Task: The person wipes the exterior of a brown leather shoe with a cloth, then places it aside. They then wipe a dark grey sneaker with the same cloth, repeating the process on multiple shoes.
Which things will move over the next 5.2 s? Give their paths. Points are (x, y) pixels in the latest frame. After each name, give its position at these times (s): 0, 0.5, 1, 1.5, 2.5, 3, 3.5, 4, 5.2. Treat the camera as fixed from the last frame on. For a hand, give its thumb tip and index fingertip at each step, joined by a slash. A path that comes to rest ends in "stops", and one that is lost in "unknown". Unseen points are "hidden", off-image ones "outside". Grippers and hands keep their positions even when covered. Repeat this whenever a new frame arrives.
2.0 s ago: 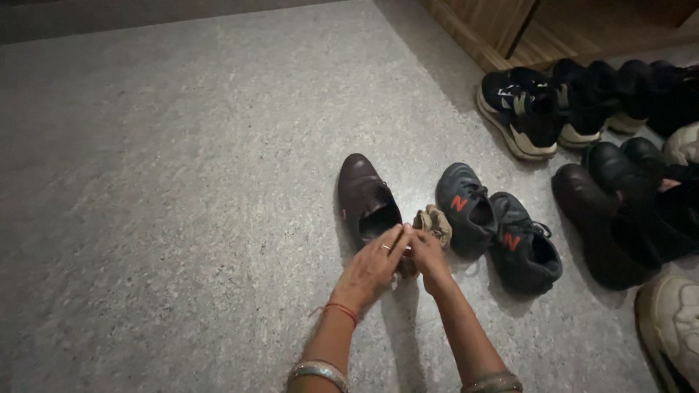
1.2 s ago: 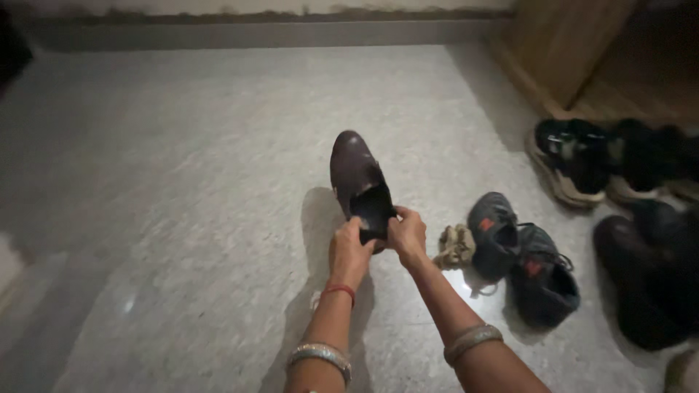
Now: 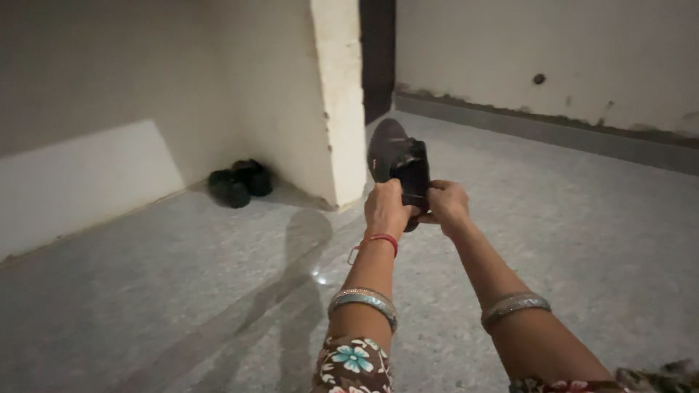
brown leather shoe: (398, 167) (222, 173) (142, 133) (144, 155) (152, 191) (141, 200) (141, 200) hidden hidden
left hand: (415, 211)/(400, 197) (278, 210)/(267, 199) (200, 174)/(182, 160) (191, 191)/(179, 185) (190, 219)/(176, 218) (213, 189)/(208, 170) (310, 123)/(312, 116) (541, 141)/(541, 130) outside
right hand: (434, 194)/(423, 189) (301, 190)/(295, 187) (228, 153)/(222, 154) (210, 176)/(207, 171) (196, 204)/(196, 207) (221, 181)/(224, 178) (316, 118)/(318, 110) (547, 120)/(551, 118) outside

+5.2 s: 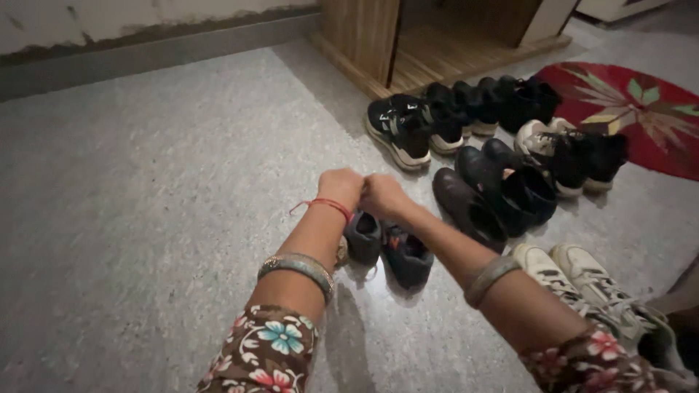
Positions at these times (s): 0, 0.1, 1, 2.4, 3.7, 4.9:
brown leather shoe: (470, 211) (470, 211) (470, 211) (458, 192) (274, 257) (266, 264)
crumpled beige cloth: (342, 251) (342, 251) hidden (504, 134) (286, 212) (280, 249)
left hand: (356, 193)/(355, 190) (347, 202)/(346, 199) (356, 179)/(343, 168) (454, 188)/(450, 188) (247, 236)/(256, 230) (265, 253)/(254, 262)
right hand: (362, 198)/(362, 192) (353, 213)/(357, 206) (358, 199)/(365, 184) (503, 135)/(499, 124) (295, 225)/(283, 210) (300, 281)/(274, 256)

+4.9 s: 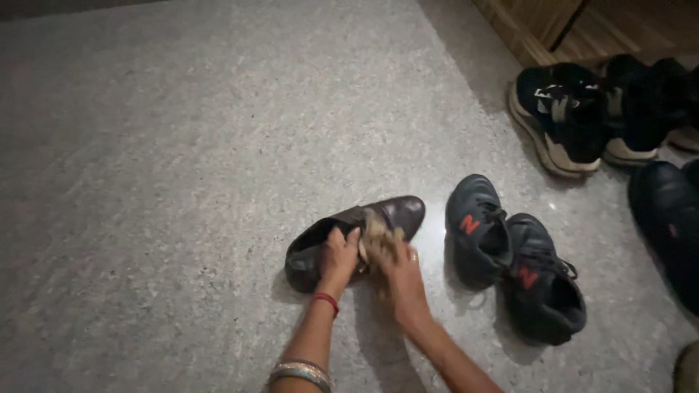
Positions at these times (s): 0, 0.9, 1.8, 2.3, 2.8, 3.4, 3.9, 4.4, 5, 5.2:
brown leather shoe: (354, 237) (352, 242) (348, 240) (346, 242) (345, 242) (341, 244) (344, 241) (344, 238) (342, 233) (344, 228)
crumpled beige cloth: (378, 240) (361, 202) (390, 211) (386, 202) (387, 191) (396, 200) (400, 199) (391, 209) (368, 231) (362, 239)
left hand: (358, 230)/(344, 233) (359, 233)/(350, 236) (353, 228)/(345, 229) (353, 228)/(344, 230) (353, 230)/(343, 233) (349, 231)/(341, 227) (351, 230)/(342, 234) (347, 226)/(337, 223) (343, 220)/(342, 219) (338, 221)/(340, 226)
right hand: (389, 279)/(370, 245) (385, 216)/(368, 197) (410, 234)/(396, 215) (412, 229)/(400, 203) (409, 222)/(397, 197) (405, 231)/(392, 199) (411, 230)/(400, 192) (397, 244)/(389, 210) (376, 271)/(360, 235) (369, 262)/(353, 244)

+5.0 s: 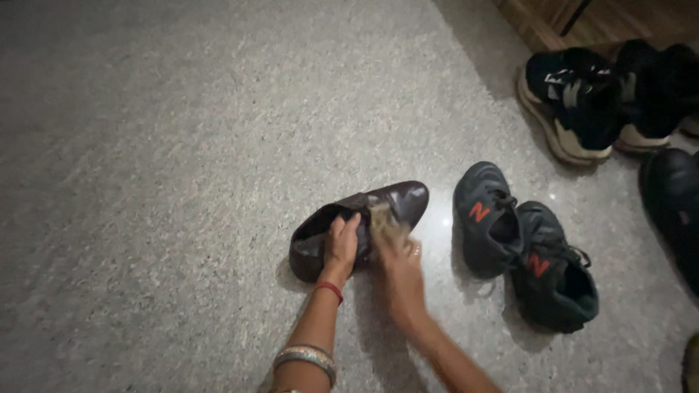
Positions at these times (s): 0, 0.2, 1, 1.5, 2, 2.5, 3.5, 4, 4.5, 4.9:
brown leather shoe: (357, 226) (358, 222) (354, 228) (352, 225) (368, 229) (364, 226) (354, 224) (350, 221) (343, 216) (337, 214)
crumpled beige cloth: (384, 223) (379, 232) (386, 227) (373, 237) (412, 221) (368, 241) (368, 234) (364, 241) (364, 253) (356, 280)
left hand: (358, 212)/(356, 212) (352, 214)/(354, 219) (341, 210)/(354, 211) (336, 210)/(348, 211) (342, 201)/(329, 193) (337, 223)/(331, 223) (327, 231)/(316, 234) (325, 234)/(313, 235) stops
right hand: (393, 264)/(377, 227) (386, 255)/(369, 236) (392, 275)/(380, 239) (387, 290)/(377, 251) (408, 224)/(420, 206) (382, 260)/(380, 229) (384, 254)/(379, 223) (376, 253)/(376, 232) (373, 264)/(375, 242) (368, 296)/(367, 269)

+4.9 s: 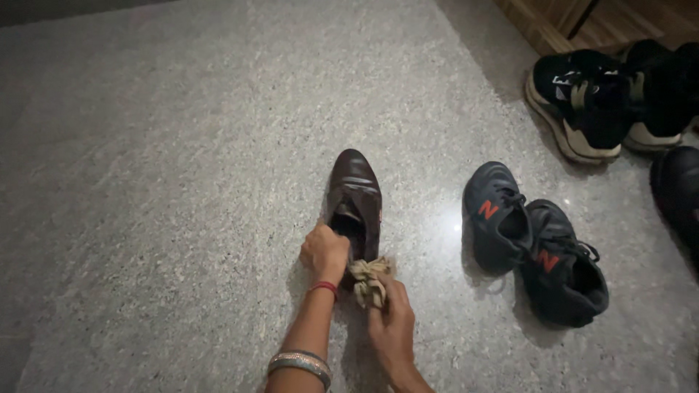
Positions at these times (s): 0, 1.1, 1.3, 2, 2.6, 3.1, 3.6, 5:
brown leather shoe: (354, 215) (351, 218) (350, 220) (343, 229) (344, 236) (349, 253) (358, 257) (372, 257)
crumpled beige cloth: (370, 279) (369, 275) (375, 244) (417, 242) (427, 250) (436, 244) (433, 229) (405, 228)
left hand: (337, 238)/(328, 234) (340, 243)/(330, 238) (344, 245)/(330, 241) (370, 244)/(342, 191) (390, 276)/(364, 212) (394, 256)/(365, 240) (397, 248)/(366, 246) (377, 240)/(368, 247)
right hand: (382, 296)/(382, 270) (378, 294)/(376, 267) (388, 252)/(389, 228) (425, 257)/(432, 236) (427, 264)/(434, 242) (437, 248)/(444, 229) (431, 237)/(442, 218) (412, 242)/(416, 221)

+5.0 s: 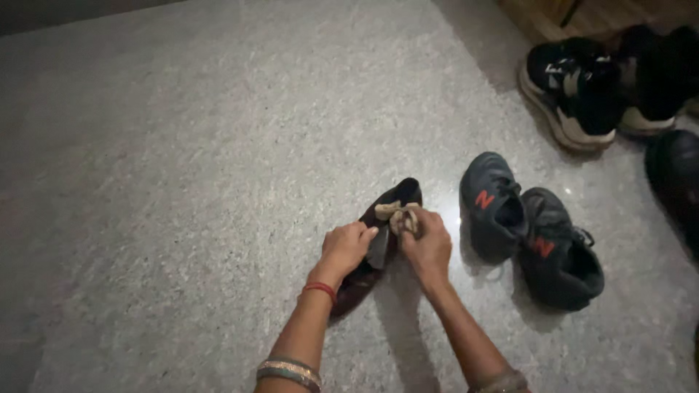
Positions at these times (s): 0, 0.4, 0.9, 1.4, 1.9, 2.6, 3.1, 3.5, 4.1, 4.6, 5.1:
brown leather shoe: (371, 249) (371, 248) (374, 251) (373, 250) (377, 238) (368, 219) (405, 239) (390, 254) (400, 276) (395, 266) (388, 254)
crumpled beige cloth: (400, 217) (387, 219) (405, 220) (412, 216) (420, 223) (407, 231) (439, 189) (398, 215) (411, 255) (414, 238) (404, 248)
left hand: (375, 232)/(366, 240) (370, 232)/(365, 237) (373, 229)/(365, 236) (370, 232)/(364, 236) (389, 268)/(361, 217) (391, 281)/(339, 211) (355, 266)/(359, 227) (379, 282)/(362, 208) (349, 251)/(365, 198) (402, 267)/(360, 211) (394, 264)/(362, 211)
right hand: (407, 230)/(410, 210) (394, 236)/(397, 212) (416, 227)/(425, 204) (414, 222)/(425, 208) (419, 224)/(426, 215) (400, 245)/(406, 228) (434, 209)/(429, 182) (410, 244)/(396, 223) (418, 286)/(408, 266) (420, 266)/(425, 236) (404, 274)/(404, 247)

